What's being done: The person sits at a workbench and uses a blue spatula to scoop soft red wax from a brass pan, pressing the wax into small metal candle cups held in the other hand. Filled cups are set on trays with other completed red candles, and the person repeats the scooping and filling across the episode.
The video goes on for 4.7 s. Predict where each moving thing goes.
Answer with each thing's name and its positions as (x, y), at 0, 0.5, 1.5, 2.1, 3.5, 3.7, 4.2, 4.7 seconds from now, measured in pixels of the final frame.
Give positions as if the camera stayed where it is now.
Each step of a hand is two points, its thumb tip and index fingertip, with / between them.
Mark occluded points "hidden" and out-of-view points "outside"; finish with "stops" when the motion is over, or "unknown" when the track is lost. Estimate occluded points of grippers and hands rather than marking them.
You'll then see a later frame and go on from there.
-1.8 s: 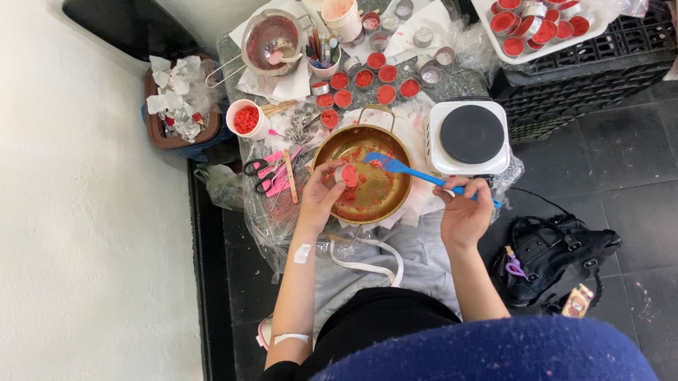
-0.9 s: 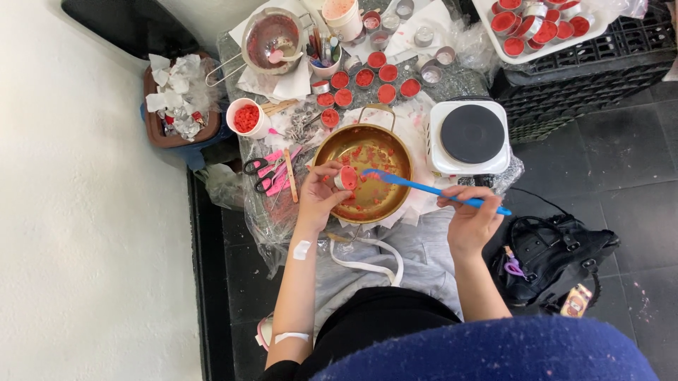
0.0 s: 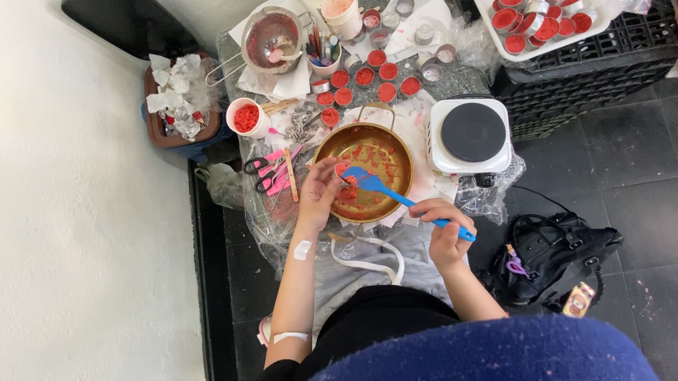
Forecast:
blue spatula: (407, 202) (410, 203) (405, 209) (416, 205) (410, 211) (420, 206) (426, 179) (426, 187)
left hand: (340, 181)/(334, 161) (347, 191)/(342, 164) (346, 193)/(345, 165) (353, 195)/(346, 167) (329, 174)/(340, 168) (328, 173)/(339, 166) (343, 184)/(338, 160) (342, 180)/(337, 157)
right hand: (456, 227)/(426, 217) (462, 225)/(431, 218) (447, 223)/(423, 229) (476, 225)/(441, 216) (451, 213)/(431, 223) (463, 209)/(439, 217) (480, 186)/(453, 186) (484, 190)/(454, 191)

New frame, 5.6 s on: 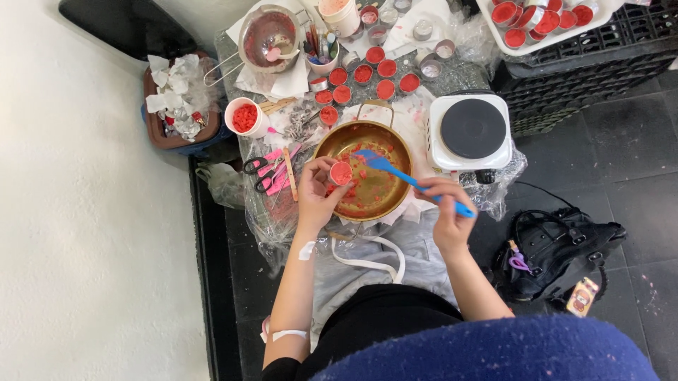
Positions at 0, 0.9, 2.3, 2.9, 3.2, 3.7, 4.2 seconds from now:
blue spatula: (413, 182) (374, 191) stops
metal candle cup with red wax: (340, 174) (354, 177) stops
left hand: (351, 186)/(331, 170) (352, 189)/(350, 171) (350, 190)/(337, 164) (350, 190)/(339, 165) (350, 190)/(341, 165) stops
right hand: (457, 195)/(437, 193) (356, 191)/(357, 165) (370, 187)/(361, 161) (352, 214)/(350, 171) (365, 205)/(371, 163) (368, 204)/(373, 164) (351, 219)/(364, 175)

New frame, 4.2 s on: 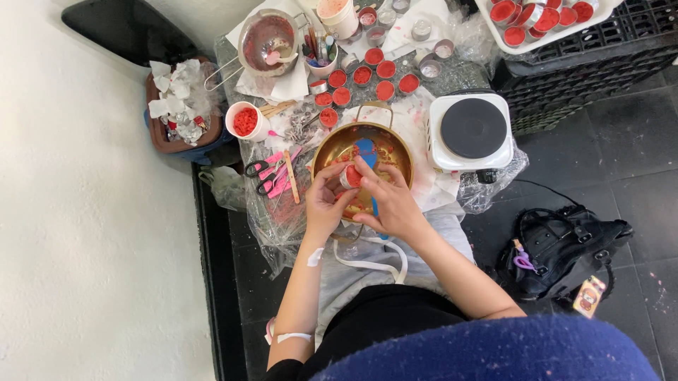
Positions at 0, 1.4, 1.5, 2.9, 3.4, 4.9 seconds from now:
metal candle cup with red wax: (351, 177) (352, 178) (351, 179) (304, 179) (305, 176) (351, 178)
wooden craft stick: (291, 177) (291, 177) (291, 177) (304, 167) (302, 160) (374, 183)
left hand: (356, 191)/(345, 168) (357, 192)/(342, 170) (357, 191)/(341, 173) (312, 184)/(300, 176) (309, 184)/(296, 169) (354, 192)/(345, 165)
right hand: (351, 219)/(364, 175) (366, 211)/(383, 166) (364, 215)/(382, 168) (371, 171)/(384, 147) (369, 170)/(367, 157) (381, 191)/(376, 181)

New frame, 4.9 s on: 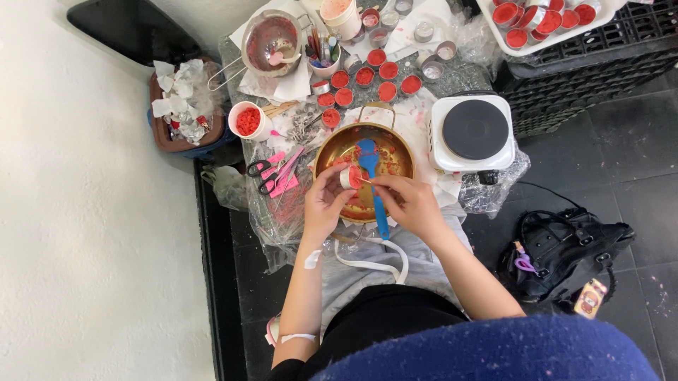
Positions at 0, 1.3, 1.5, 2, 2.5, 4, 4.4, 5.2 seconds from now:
left hand: (354, 192)/(345, 165) (353, 191)/(345, 165) (354, 191)/(348, 167) (359, 196)/(347, 171) (349, 189)/(336, 179) (355, 197)/(347, 169) stops
right hand: (380, 191)/(375, 181) (382, 184)/(376, 172) (377, 187)/(371, 175) (382, 187)/(373, 174) (372, 203)/(361, 187) (395, 187)/(383, 180) (389, 196)/(382, 188) (389, 199)/(374, 186)

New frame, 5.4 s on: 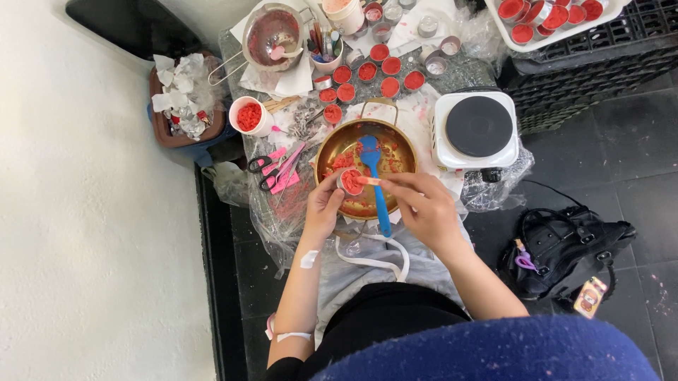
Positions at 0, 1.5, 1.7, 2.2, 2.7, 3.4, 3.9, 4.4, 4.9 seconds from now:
blue spatula: (378, 187) (378, 187) (378, 187) (378, 187) (378, 187) (378, 187) (378, 187) (406, 158) (390, 176)
metal candle cup with red wax: (352, 182) (310, 129) (317, 125) hidden hidden (320, 119) stops
wooden craft stick: (379, 183) (383, 163) (382, 167) (379, 173) (391, 165) (396, 154) (386, 174) stops
metal candle cup with red wax: (355, 59) (355, 59) (355, 59) (355, 59) (354, 54) (333, 103) (302, 194) (313, 179) (312, 181)
left hand: (344, 189)/(348, 169) (321, 136)/(302, 119) (326, 129)/(306, 107) (325, 85)/(325, 69) (348, 75)/(346, 63) (342, 112)/(328, 103) (322, 196)/(294, 175) (326, 186)/(308, 165) (319, 186)/(307, 169)
right hand: (396, 195)/(382, 185) (395, 172)/(390, 156) (391, 172)/(387, 153) (381, 171)/(382, 153) (398, 159)/(399, 146) (407, 159)/(402, 145) (414, 208)/(392, 183) (435, 156)/(426, 157) (423, 160)/(412, 167)

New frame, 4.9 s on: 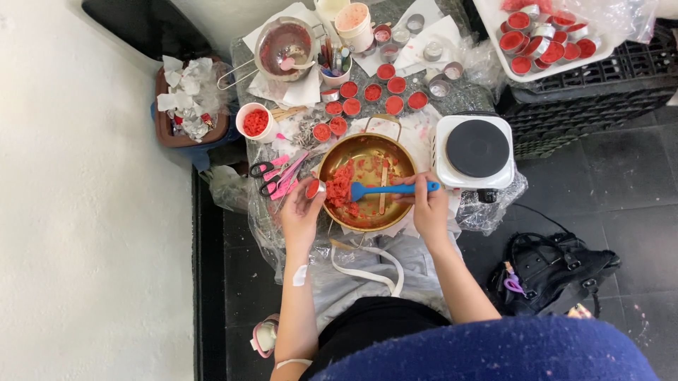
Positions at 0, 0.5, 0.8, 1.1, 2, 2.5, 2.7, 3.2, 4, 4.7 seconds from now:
blue spatula: (390, 189) (398, 181) (410, 182) (417, 182) (403, 188) (403, 186) (402, 185) (401, 184) (406, 197) (406, 197)
metal candle cup with red wax: (315, 189) (313, 190) (335, 186) (340, 178) (332, 150) hidden hidden hidden hidden hidden
left hand: (321, 195)/(310, 178) (325, 197)/(309, 178) (344, 194)/(319, 164) (349, 189)/(331, 167) (339, 159)/(323, 139) (356, 114)/(350, 94) (339, 94)/(333, 78) (388, 69)/(389, 50) (406, 50)/(394, 45) (395, 51)/(386, 42)
right hand: (423, 177)/(412, 183) (440, 177)/(423, 181) (459, 181)/(441, 183) (465, 186)/(446, 185) (447, 182)/(429, 186) (447, 175)/(427, 180) (444, 173)/(426, 179) (445, 174)/(425, 179) (453, 189)/(433, 193) (450, 190)/(430, 194)

